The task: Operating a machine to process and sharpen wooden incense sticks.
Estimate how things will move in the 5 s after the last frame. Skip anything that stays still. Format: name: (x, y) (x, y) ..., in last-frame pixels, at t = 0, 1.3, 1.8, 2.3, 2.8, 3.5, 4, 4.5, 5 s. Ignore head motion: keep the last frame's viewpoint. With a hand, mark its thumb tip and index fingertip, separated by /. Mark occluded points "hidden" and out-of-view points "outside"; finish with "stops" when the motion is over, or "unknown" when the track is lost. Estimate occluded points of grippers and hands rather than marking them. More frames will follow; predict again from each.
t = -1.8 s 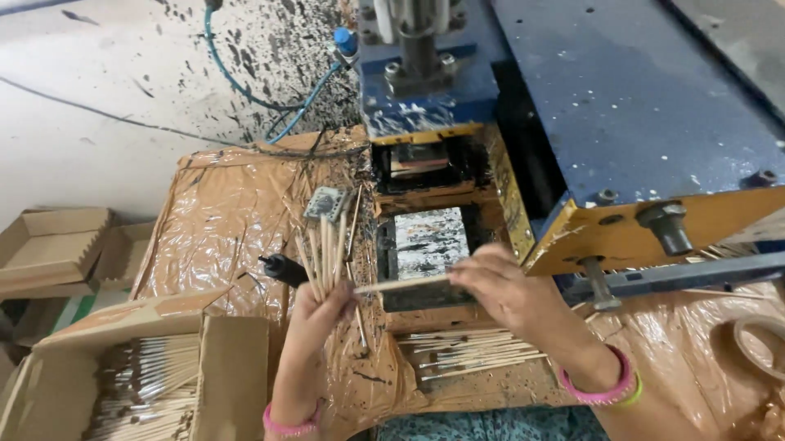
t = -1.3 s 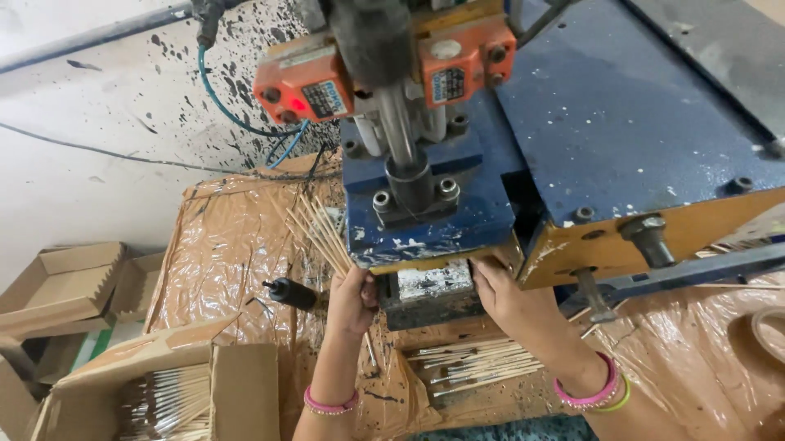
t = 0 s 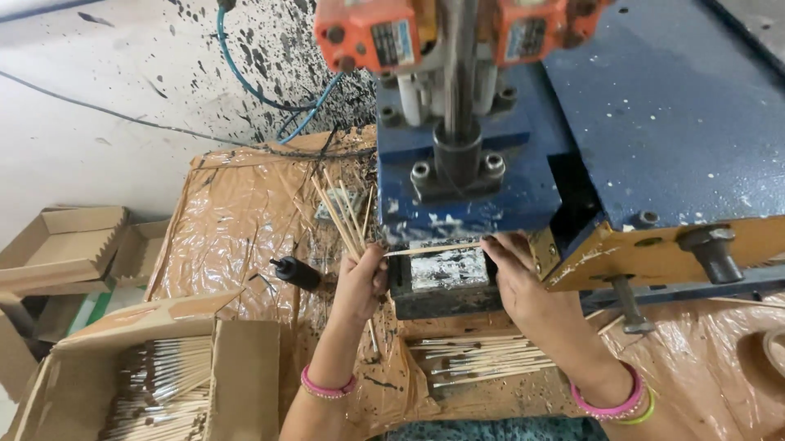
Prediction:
small bundle of wooden sticks: (345, 220) (340, 249) (340, 223) (321, 329) (330, 243) (344, 240) (406, 363) (348, 222) (344, 226)
wooden stick: hidden (409, 278) (422, 253) hidden hidden hidden hidden hidden hidden
wooden stick: hidden hidden hidden hidden hidden hidden (439, 356) (425, 258) (426, 256)
left hand: (380, 248)/(376, 265) (354, 276)/(359, 294) (372, 251)/(372, 268) (339, 351)/(345, 347) (354, 270)/(362, 287) (351, 266)/(363, 264) (401, 373)/(405, 368) (373, 250)/(372, 271) (369, 254)/(373, 271)
right hand: (497, 266)/(488, 246) (468, 300)/(453, 289) (496, 265)/(490, 250) (619, 294)/(634, 290) (481, 284)/(454, 270) (480, 270)/(476, 258) (495, 353)/(491, 319) (493, 276)/(474, 250) (487, 264)/(482, 251)

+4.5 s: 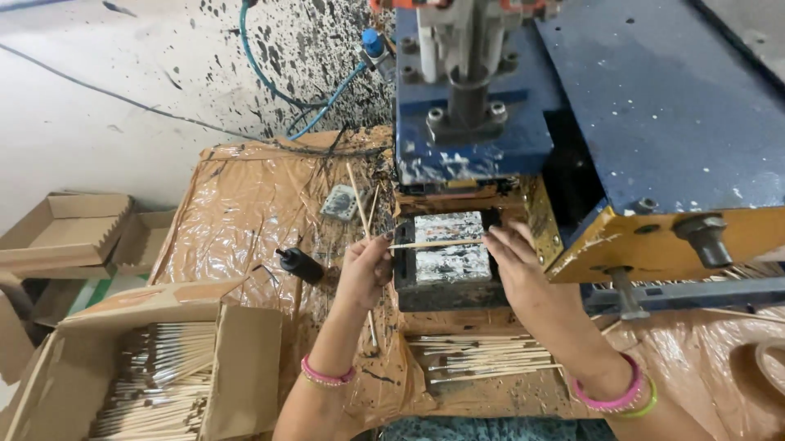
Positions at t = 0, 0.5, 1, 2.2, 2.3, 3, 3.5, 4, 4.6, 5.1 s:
large bundle of wooden sticks: hidden hidden hidden hidden hidden (127, 365) (273, 311) (370, 313) (350, 203) (330, 200)
wooden stick: hidden hidden (493, 345) (446, 338) (423, 350) (427, 376) hidden hidden hidden hidden
wooden stick: hidden hidden hidden hidden hidden hidden hidden (445, 332) (436, 247) (431, 233)
left hand: (384, 237)/(382, 257) (380, 241)/(383, 257) (430, 354)/(440, 353) (221, 344)/(215, 339) (192, 373)/(196, 347) (88, 373)/(86, 373) (313, 333)/(317, 318) (395, 342)/(398, 325) (387, 229)/(386, 228) (369, 228)/(374, 233)
right hand: (503, 261)/(485, 235) (498, 249)/(493, 236) (523, 349)/(520, 314) (514, 346)/(500, 326) (495, 358)/(483, 336) (521, 379)/(504, 364) (635, 300)/(657, 280) (497, 318)/(494, 310) (494, 265)/(484, 241) (490, 241)/(488, 231)

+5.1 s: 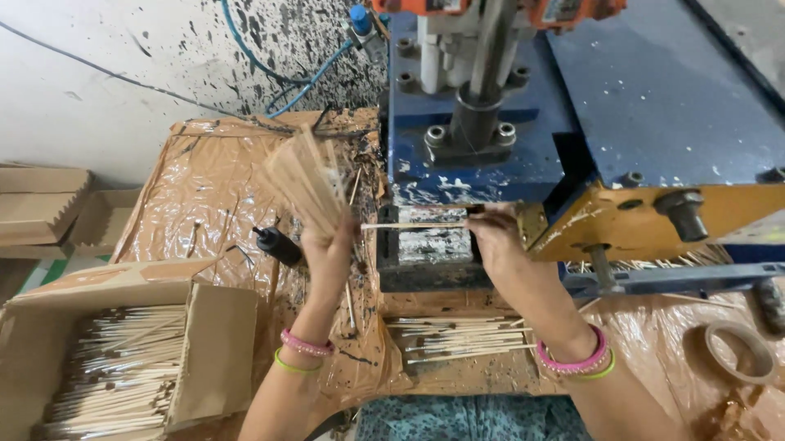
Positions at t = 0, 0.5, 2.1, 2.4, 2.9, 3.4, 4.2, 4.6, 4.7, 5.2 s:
large bundle of wooden sticks: (309, 190) (320, 382) (441, 326) (301, 229) (309, 206) (276, 307) (317, 205) (306, 200) (300, 219) (405, 354)
wooden stick: hidden hidden hidden (398, 264) (377, 241) hidden hidden hidden hidden hidden
left hand: (349, 220)/(355, 225) (349, 364)/(345, 336) (409, 357)/(410, 333) (348, 269)/(354, 260) (350, 238)/(354, 230) (328, 320)/(335, 316) (357, 242)/(363, 231) (352, 236)/(356, 226) (345, 250)/(347, 233) (384, 367)/(394, 355)
right hand: (473, 234)/(472, 225) (510, 327)/(509, 295) (467, 315)/(464, 308) (472, 278)/(450, 260) (464, 256)/(465, 243) (588, 278)/(592, 267) (466, 262)/(457, 239) (459, 245)/(455, 231) (467, 255)/(460, 242) (482, 341)/(477, 311)

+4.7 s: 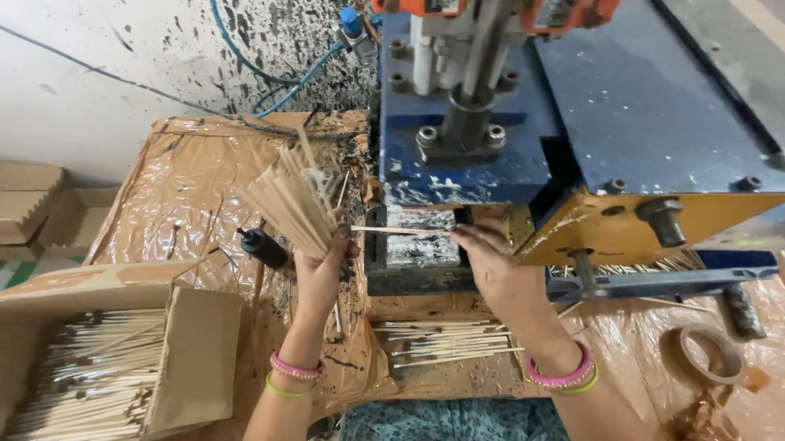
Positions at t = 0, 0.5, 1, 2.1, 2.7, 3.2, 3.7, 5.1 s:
large bundle of wooden sticks: (298, 206) (403, 344) (313, 195) (382, 361) (346, 199) (310, 239) (378, 271) (301, 307)
wooden stick: hidden (470, 334) (410, 235) hidden hidden hidden hidden hidden
wooden stick: hidden hidden hidden (443, 338) (428, 247) hidden hidden hidden
left hand: (344, 239)/(346, 221) (382, 358)/(392, 346) (353, 229)/(360, 223) (372, 363)/(371, 360) (375, 236)/(386, 232) (341, 274)/(339, 255) (376, 324)/(377, 303) (335, 312)/(341, 307)
right hand: (470, 245)/(462, 232) (482, 332)/(478, 302) (472, 251)/(455, 232) (481, 333)/(480, 314) (491, 271)/(472, 248) unknown

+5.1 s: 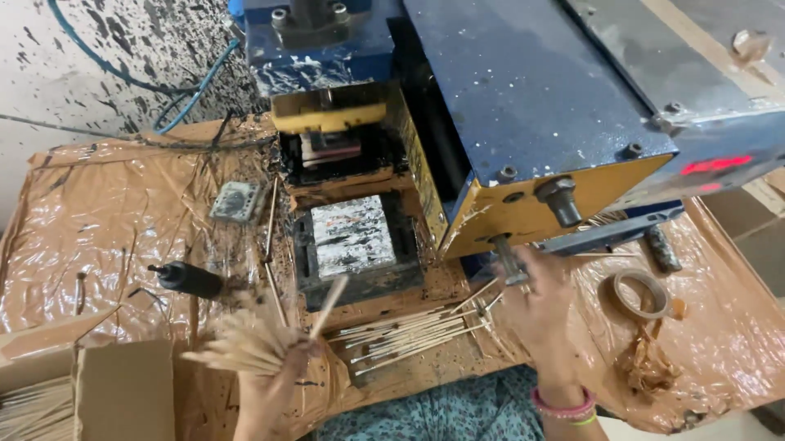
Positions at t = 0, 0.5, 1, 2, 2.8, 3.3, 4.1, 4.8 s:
large bundle of wooden sticks: (251, 343) (222, 202) (237, 199) (238, 223) (212, 247) (337, 327) (240, 202) (340, 390)
wooden stick: (328, 307) (337, 237) (346, 229) hidden hidden hidden hidden hidden
wooden stick: hidden hidden hidden (336, 265) (366, 254) hidden hidden hidden
wooden stick: hidden hidden hidden hidden hidden (389, 320) (342, 228) hidden
left hand: (291, 341)/(297, 334) (283, 241)/(290, 237) (290, 234)/(296, 225) (280, 265)/(288, 264) (264, 266)/(275, 268) (329, 338)/(332, 326) (284, 232)/(297, 235) (327, 366)/(328, 351)
right hand: (502, 270)/(506, 252) (414, 245)/(381, 228) (401, 233)/(395, 215) (406, 267)/(386, 256) (451, 261)/(443, 253) (428, 306)/(422, 295) (395, 230)/(387, 219) (417, 331)/(406, 305)

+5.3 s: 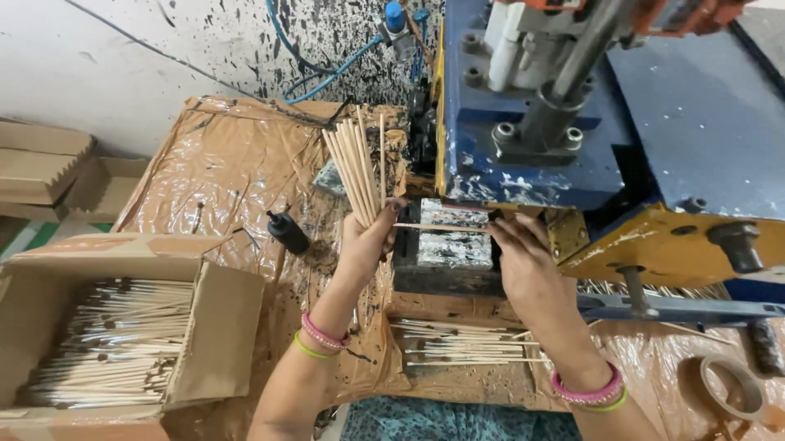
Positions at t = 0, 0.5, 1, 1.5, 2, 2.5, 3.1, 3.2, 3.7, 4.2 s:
large bundle of wooden sticks: (357, 174) (316, 215) (418, 351) (346, 192) (348, 215) (452, 288) (355, 171) (353, 169) (262, 324) (364, 263)
wooden stick: (442, 228) (429, 248) hidden hidden hidden hidden hidden hidden hidden hidden
wooden stick: hidden hidden (477, 328) (435, 239) hidden hidden (429, 217) (417, 213) hidden hidden
left hand: (392, 207)/(402, 209) (360, 237)/(365, 220) (400, 344)/(409, 329) (380, 221)/(396, 220) (377, 249)/(378, 239) (425, 330)/(430, 317) (382, 209)/(374, 220) (382, 207)/(373, 217) (298, 326)/(301, 310) (368, 291)/(377, 294)
right hand: (503, 245)/(491, 228) (508, 269)/(501, 255) (502, 332)/(500, 304) (499, 264)/(485, 237) unknown

